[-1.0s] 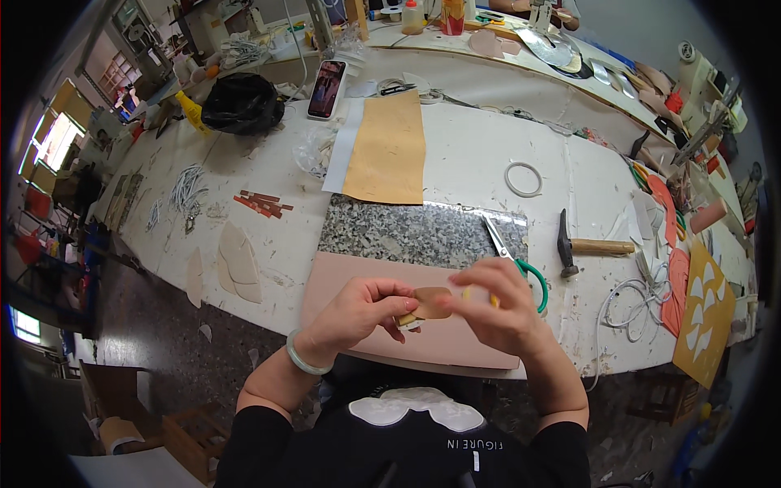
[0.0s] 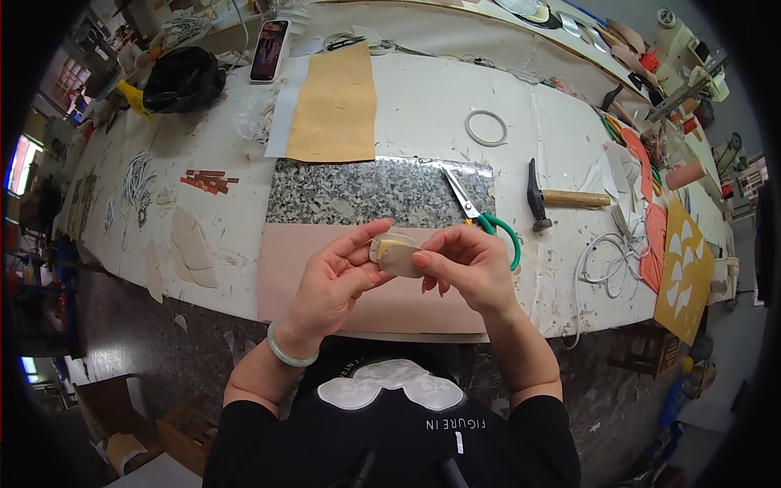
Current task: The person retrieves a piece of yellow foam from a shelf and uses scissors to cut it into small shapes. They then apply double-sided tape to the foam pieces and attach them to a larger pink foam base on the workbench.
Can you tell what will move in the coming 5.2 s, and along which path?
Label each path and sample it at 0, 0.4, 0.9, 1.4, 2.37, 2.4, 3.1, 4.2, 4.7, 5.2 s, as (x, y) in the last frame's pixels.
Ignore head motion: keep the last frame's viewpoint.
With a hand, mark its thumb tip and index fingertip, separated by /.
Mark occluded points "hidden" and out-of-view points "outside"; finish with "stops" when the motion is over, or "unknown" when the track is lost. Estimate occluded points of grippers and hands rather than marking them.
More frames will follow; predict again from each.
left hand: (377, 268)/(385, 222) (378, 263)/(387, 225) (379, 260)/(383, 224) (370, 261)/(369, 221) (375, 260)/(369, 219) (377, 261)/(369, 220) (393, 255)/(396, 240) (360, 209)/(362, 203) (371, 219)/(362, 196) (436, 296)/(444, 256)
right hand: (421, 258)/(425, 252) (412, 253)/(417, 250) (408, 255)/(413, 249) (403, 258)/(410, 246) (399, 264)/(389, 240) (398, 263)/(389, 239) (411, 255)/(408, 239) (538, 58)/(534, 64) (507, 122)/(504, 122) (479, 259)/(492, 205)

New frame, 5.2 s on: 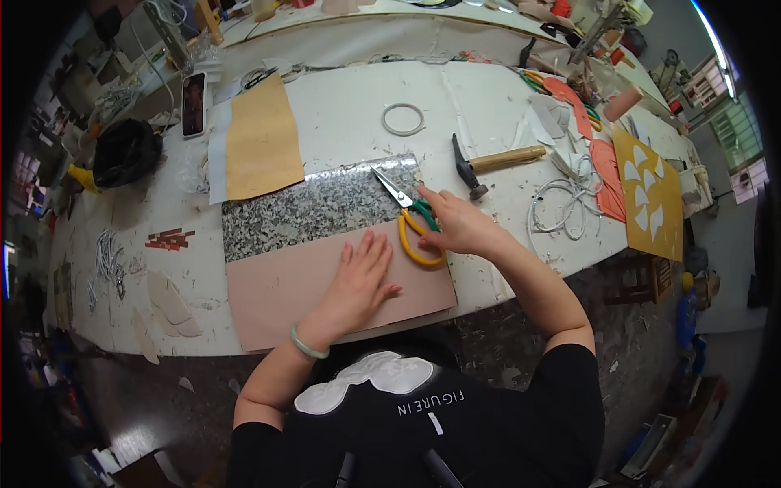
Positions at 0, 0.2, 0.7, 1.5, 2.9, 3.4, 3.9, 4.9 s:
scissors with green and yellow handles: (406, 204) (429, 206) (511, 175) (353, 106) (340, 115) stops
bunch of red-brown strips: (170, 239) (170, 239) (170, 239) (170, 239) (170, 239) (161, 239) (159, 253) (163, 243)
narrow beige fabric cutout: (144, 337) (144, 337) (144, 337) (142, 344) (173, 309) (185, 304) stops
left hand: (394, 288)/(390, 249) (448, 335)/(460, 303) (456, 272)/(453, 242) (166, 304)/(150, 312) (191, 320)/(177, 323) (182, 315)/(163, 320) (158, 312)/(153, 312) (152, 312)/(158, 310)
right hand: (424, 242)/(424, 189) (452, 222)/(448, 182) (525, 203)/(523, 168) (361, 115)/(367, 107) (172, 313)/(158, 285) (178, 243)/(179, 225) (178, 247)/(178, 240) (177, 246)/(182, 231)

